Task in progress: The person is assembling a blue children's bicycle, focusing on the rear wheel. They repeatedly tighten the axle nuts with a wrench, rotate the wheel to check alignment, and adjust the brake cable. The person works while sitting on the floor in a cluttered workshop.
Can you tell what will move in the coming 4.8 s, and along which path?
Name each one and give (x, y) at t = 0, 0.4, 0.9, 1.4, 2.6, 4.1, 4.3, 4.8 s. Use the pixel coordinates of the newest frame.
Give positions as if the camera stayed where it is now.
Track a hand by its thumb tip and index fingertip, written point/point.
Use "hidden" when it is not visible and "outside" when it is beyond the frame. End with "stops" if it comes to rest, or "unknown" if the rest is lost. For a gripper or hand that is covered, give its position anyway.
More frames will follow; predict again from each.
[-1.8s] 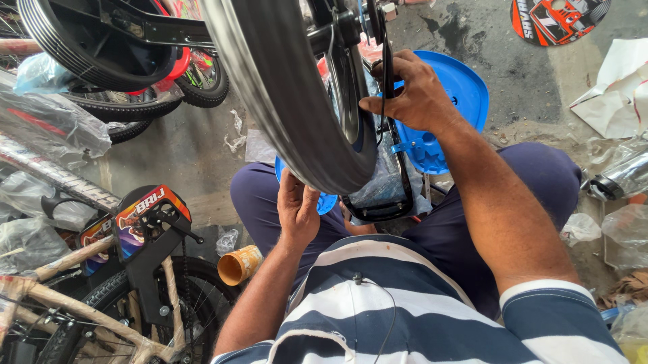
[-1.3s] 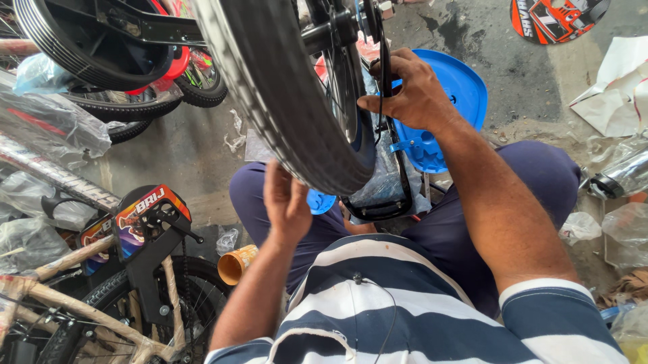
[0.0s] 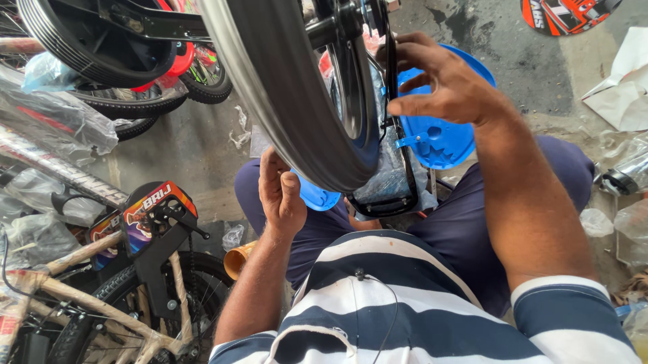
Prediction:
black knobby bicycle wheel: (294, 81) (288, 78) (290, 76) (286, 73) stops
left hand: (290, 178)/(290, 146) (290, 180)/(293, 149) (211, 143)/(214, 92) (215, 153)/(235, 72) (284, 190)/(290, 147) (363, 195)/(334, 158) (366, 194)/(340, 161) (365, 193)/(348, 162)
right hand: (384, 114)/(375, 62) (358, 109)/(365, 50) stops

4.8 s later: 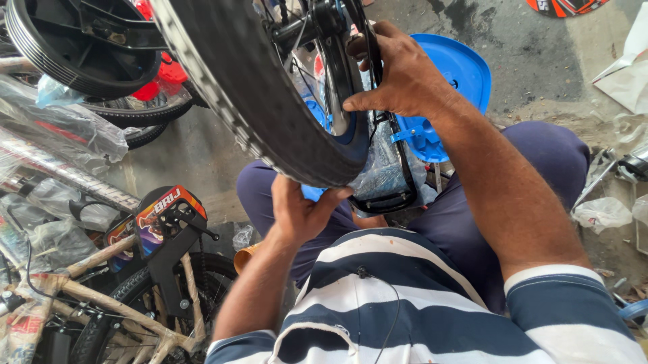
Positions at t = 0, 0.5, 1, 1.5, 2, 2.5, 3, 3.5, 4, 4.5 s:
left hand: (349, 190)/(332, 161) (254, 159)/(242, 84) (287, 181)/(300, 162) (305, 198)/(310, 160) (302, 204)/(296, 152) (316, 205)/(290, 141) (317, 207)/(283, 144) (348, 179)/(334, 165) (281, 183)/(253, 124) (321, 194)/(302, 150)

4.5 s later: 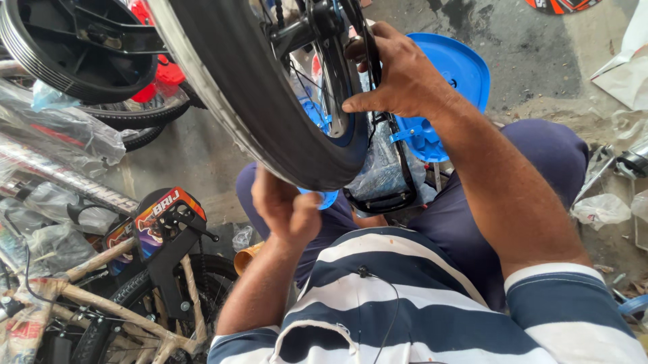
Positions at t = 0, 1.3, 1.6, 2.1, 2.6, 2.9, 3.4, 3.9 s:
black knobby bicycle wheel: (261, 79) (258, 86) (262, 87) (270, 98) (383, 53) (389, 40) (383, 64) (404, 77)
blue children's bicycle: (374, 87) (372, 88) (373, 88) (355, 99) (321, 82) (317, 74) (318, 79) (329, 83)
round metal spoke wrench: hidden hidden hidden hidden hidden (396, 77) (359, 102) hidden
left hand: (321, 197)/(301, 154) (243, 160)/(249, 105) (144, 65)/(196, 32) (180, 84)/(201, 64) (340, 190)/(315, 137) (357, 189)/(322, 140) (366, 170)/(334, 133) (371, 177)/(343, 138)
right hand: (349, 110)/(348, 56) (346, 109)/(344, 58) (347, 109)/(345, 58) (344, 110)/(346, 61) (439, 83)/(440, 69) (402, 74)/(403, 53) (357, 100)/(359, 86) (338, 125)/(362, 109)

